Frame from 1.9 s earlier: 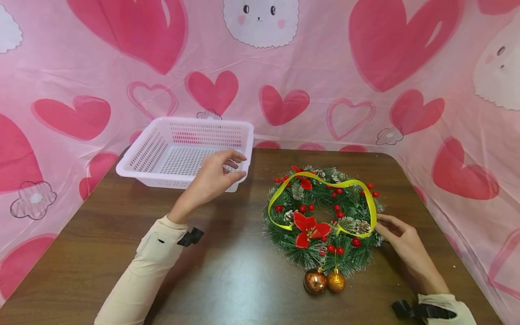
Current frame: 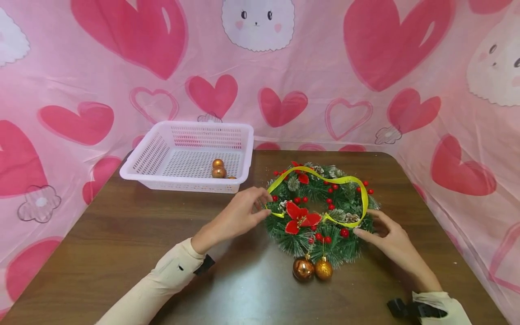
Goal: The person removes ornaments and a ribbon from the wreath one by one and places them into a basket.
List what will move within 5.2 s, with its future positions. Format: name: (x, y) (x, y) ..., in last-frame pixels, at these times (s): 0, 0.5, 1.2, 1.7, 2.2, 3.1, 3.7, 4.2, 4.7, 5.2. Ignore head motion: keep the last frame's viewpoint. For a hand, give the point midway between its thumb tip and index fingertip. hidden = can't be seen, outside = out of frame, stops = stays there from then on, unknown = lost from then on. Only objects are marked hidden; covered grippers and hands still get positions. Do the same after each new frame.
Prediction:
shiny copper ball ornament: (303, 269) (301, 263) (303, 265) (299, 260) (300, 264) (304, 254) (310, 245) (316, 239) (312, 226) (308, 209)
left hand: (271, 209) (289, 250) (304, 267) (300, 264) (304, 262) (304, 253) (310, 244) (316, 234) (318, 224) (312, 208)

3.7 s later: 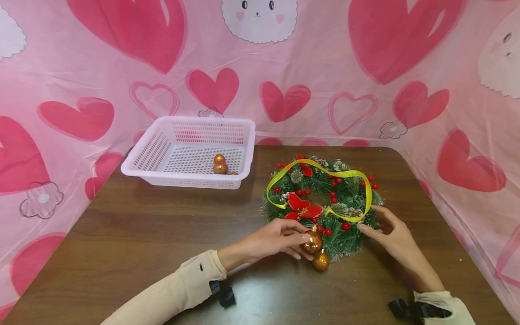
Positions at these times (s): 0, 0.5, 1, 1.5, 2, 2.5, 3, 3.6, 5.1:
shiny copper ball ornament: (312, 242) (319, 236) (315, 224) (311, 207) (302, 195) (293, 183) (279, 170) (268, 161) (228, 147)
left hand: (312, 241) (318, 232) (320, 222) (314, 205) (304, 193) (294, 180) (279, 165) (267, 155) (226, 141)

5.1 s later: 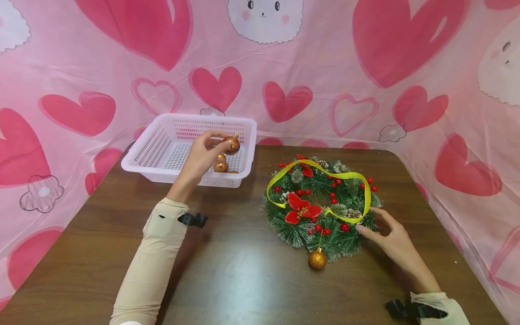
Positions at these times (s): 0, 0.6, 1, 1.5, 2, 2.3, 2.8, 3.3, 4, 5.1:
shiny copper ball ornament: (232, 145) (230, 151) (234, 157) (239, 150) stops
left hand: (229, 139) (226, 146) (227, 145) (239, 148) (253, 156) (267, 167) (289, 197) (303, 232) (321, 262) (323, 265)

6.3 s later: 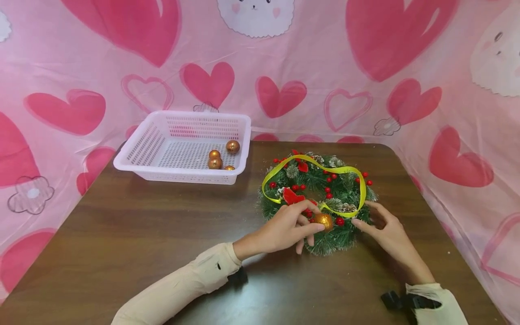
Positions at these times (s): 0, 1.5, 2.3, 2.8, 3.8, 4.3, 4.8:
glittery gold ball ornament: (323, 222) (329, 202) (285, 153) (268, 141) (221, 132) (200, 130) (194, 136)
left hand: (326, 224) (329, 203) (283, 154) (266, 141) (220, 132) (199, 130) (193, 136)

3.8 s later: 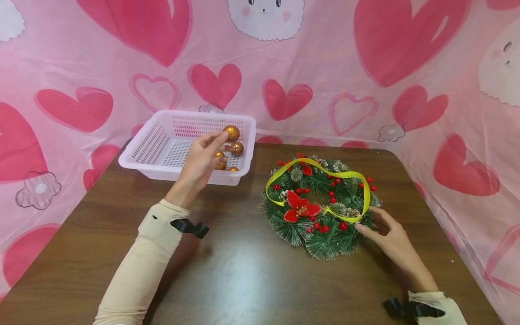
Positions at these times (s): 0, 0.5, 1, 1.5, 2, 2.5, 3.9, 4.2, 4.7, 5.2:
glittery gold ball ornament: (231, 134) (209, 130) (202, 136) (196, 137) (195, 142) (190, 168) stops
left hand: (227, 133) (206, 131) (199, 136) (193, 137) (192, 141) (191, 141) (264, 158) (276, 169) (282, 182) (280, 188)
right hand: (366, 217) (366, 217) (366, 217) (366, 217) (366, 217) (366, 217) (378, 189) (370, 181) (369, 195) (370, 193)

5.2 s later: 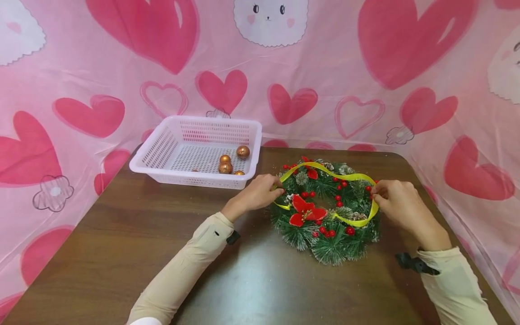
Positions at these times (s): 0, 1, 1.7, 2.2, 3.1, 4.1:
yellow ribbon: (338, 177) (334, 171) (339, 155) (337, 136) (282, 125) (228, 117)
left hand: (285, 191) (273, 167) (264, 156) (254, 148) (206, 138) (166, 131)
right hand: (376, 196) (394, 169) (407, 166) (409, 144) (328, 116) (255, 100)

